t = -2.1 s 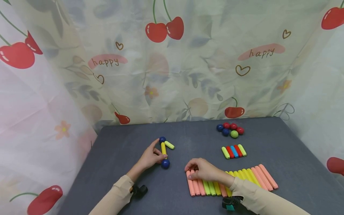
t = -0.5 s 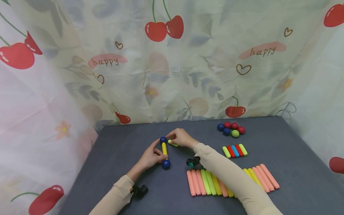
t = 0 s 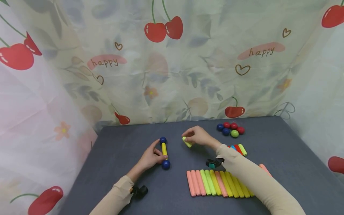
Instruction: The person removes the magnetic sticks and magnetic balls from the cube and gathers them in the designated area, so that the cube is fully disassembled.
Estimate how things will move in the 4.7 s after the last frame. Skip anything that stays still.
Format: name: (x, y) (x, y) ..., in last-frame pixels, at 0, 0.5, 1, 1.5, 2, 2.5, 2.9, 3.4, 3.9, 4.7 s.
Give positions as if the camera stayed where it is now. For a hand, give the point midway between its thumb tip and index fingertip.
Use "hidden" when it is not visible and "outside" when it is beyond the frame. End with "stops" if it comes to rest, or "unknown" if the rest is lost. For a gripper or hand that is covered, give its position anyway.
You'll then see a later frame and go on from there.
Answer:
short lime-green magnetic stick: (187, 142) (217, 146) (221, 150) stops
dark blue magnetic ball: (163, 140) (163, 140) (163, 140) (163, 140) (163, 140) (163, 140) (163, 140) (162, 140) (162, 138) (172, 134)
right hand: (184, 137) (213, 140) (216, 144) (217, 145) (217, 144) (188, 135) (165, 135) (161, 138) (161, 136) (170, 132)

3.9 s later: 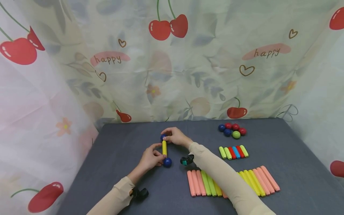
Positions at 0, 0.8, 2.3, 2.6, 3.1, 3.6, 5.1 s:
dark blue magnetic ball: (163, 137) (173, 133) (220, 130) (221, 131) (221, 132) stops
right hand: (163, 135) (172, 132) (218, 129) (219, 130) (220, 130) (214, 126) (168, 143)

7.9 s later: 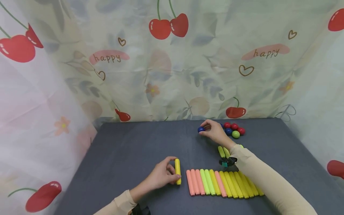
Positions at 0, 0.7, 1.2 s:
long yellow magnetic stick: (178, 171) (184, 182) (186, 183)
dark blue magnetic ball: (201, 130) (213, 125) (213, 127)
left hand: (179, 165) (185, 175) (186, 176)
right hand: (199, 129) (210, 123) (210, 127)

